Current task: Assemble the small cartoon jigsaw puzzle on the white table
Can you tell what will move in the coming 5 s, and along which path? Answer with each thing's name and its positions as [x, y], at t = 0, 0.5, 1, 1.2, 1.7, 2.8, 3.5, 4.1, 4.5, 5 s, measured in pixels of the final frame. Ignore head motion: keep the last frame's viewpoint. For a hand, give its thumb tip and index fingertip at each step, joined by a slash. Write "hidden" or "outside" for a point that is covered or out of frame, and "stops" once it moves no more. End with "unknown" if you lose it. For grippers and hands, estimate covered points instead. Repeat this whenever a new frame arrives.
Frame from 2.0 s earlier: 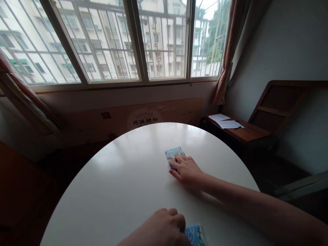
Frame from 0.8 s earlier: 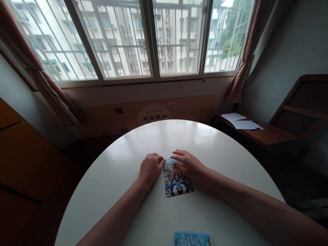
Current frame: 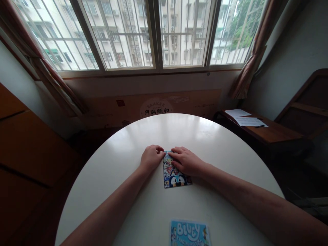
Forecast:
small jigsaw piece: hidden hidden hidden [166, 152] [165, 152] [165, 152] [162, 150] [156, 151] stops
left hand: [163, 152]/[163, 152] [164, 151]/[164, 151] [164, 151]/[164, 150] [165, 150]/[166, 149] [164, 150]/[165, 150] [164, 151]/[167, 149] [161, 149]/[164, 148] [154, 150]/[158, 150] [166, 153]/[167, 152] [165, 151]/[166, 152]

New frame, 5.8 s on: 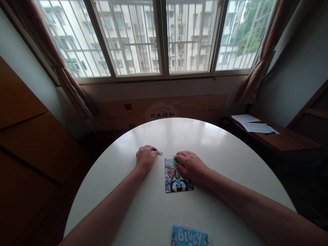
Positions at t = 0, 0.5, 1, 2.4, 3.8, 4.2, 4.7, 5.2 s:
cartoon jigsaw puzzle: [178, 174] [177, 176] [174, 177] [174, 179] [170, 181] [170, 182] [171, 182] [170, 185]
small jigsaw piece: hidden [171, 159] [171, 160] [155, 152] hidden hidden hidden hidden
small jigsaw piece: hidden hidden hidden hidden [166, 152] [157, 151] hidden hidden
left hand: [156, 151]/[157, 152] [168, 156]/[170, 155] [169, 159]/[171, 159] [154, 152]/[155, 152] [164, 152]/[164, 152] [155, 149]/[155, 149] [170, 158]/[172, 157] [173, 161]/[175, 160]
right hand: [177, 165]/[174, 160] [177, 165]/[173, 162] [177, 168]/[173, 163] [176, 169]/[172, 163] [176, 171]/[174, 166] [176, 171]/[173, 166] [178, 173]/[176, 167] [177, 175]/[177, 170]

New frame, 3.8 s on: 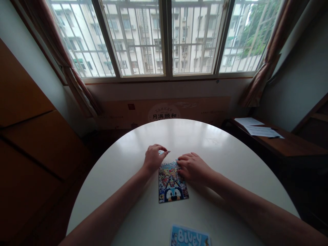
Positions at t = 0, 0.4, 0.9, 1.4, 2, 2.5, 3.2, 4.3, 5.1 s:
cartoon jigsaw puzzle: [172, 181] [172, 181] [173, 182] [172, 184] [173, 180] [175, 179] [176, 180] [179, 183] [179, 183]
small jigsaw piece: [168, 152] [160, 150] hidden hidden hidden hidden hidden hidden hidden
small jigsaw piece: hidden hidden hidden [177, 162] [160, 148] [152, 152] hidden hidden hidden
left hand: [166, 152]/[166, 152] [157, 149]/[158, 148] [172, 158]/[174, 157] [175, 162]/[177, 160] [159, 148]/[160, 148] [151, 151]/[151, 153] [167, 162]/[167, 163] [168, 164]/[169, 164] [166, 163]/[171, 161]
right hand: [178, 171]/[176, 167] [178, 171]/[175, 166] [180, 173]/[179, 167] [179, 175]/[179, 171] [180, 173]/[180, 168] [182, 173]/[183, 169] [178, 171]/[174, 164] [177, 176]/[171, 169] [176, 175]/[167, 170]

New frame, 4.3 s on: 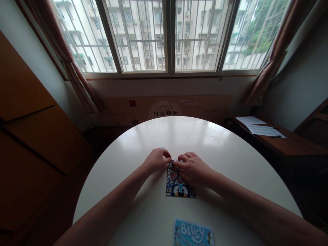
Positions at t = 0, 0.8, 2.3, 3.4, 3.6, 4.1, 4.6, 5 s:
small jigsaw piece: [171, 161] [170, 160] [159, 155] hidden hidden hidden hidden hidden
small jigsaw piece: hidden hidden [170, 164] [170, 163] [163, 153] [162, 153] hidden hidden
left hand: [170, 160]/[171, 161] [168, 159]/[173, 157] [158, 155]/[157, 154] [170, 161]/[170, 162] [164, 154]/[163, 155] [159, 146]/[161, 145] [168, 167]/[170, 168] [168, 167]/[170, 168]
right hand: [179, 171]/[173, 165] [178, 171]/[169, 166] [179, 170]/[172, 166] [178, 177]/[171, 169] [178, 177]/[171, 169] [178, 176]/[171, 169] [179, 176]/[171, 170] [179, 182]/[171, 174]

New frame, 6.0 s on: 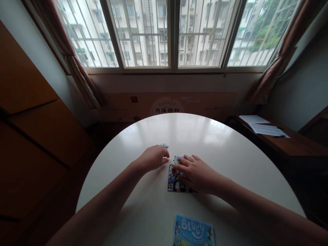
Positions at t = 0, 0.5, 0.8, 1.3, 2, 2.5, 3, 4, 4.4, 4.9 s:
cartoon jigsaw puzzle: [182, 174] [183, 168] stops
left hand: [168, 158]/[169, 159] [174, 159]/[174, 160] [173, 161]/[174, 163] [172, 161]/[175, 161] [173, 160]/[177, 158] [174, 160]/[176, 156] [173, 160]/[176, 157] [174, 162]/[178, 161] stops

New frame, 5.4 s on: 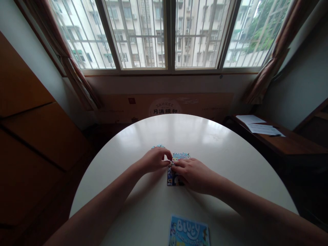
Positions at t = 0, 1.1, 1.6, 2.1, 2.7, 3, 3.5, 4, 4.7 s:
small jigsaw piece: [172, 162] [172, 161] [172, 160] [171, 163] [164, 152] [161, 151] hidden hidden hidden
left hand: [169, 164]/[172, 163] [171, 160]/[172, 162] [174, 162]/[174, 161] [170, 164]/[171, 162] [163, 152]/[164, 152] [156, 145]/[158, 145] [160, 146]/[163, 144] [169, 160]/[170, 163] [169, 166]/[170, 167]
right hand: [179, 176]/[171, 171] [179, 176]/[170, 170] [179, 176]/[170, 170] [179, 176]/[170, 170] [178, 176]/[171, 170] [179, 176]/[171, 171] [180, 176]/[171, 171] [179, 183]/[170, 175] [178, 187]/[170, 171]

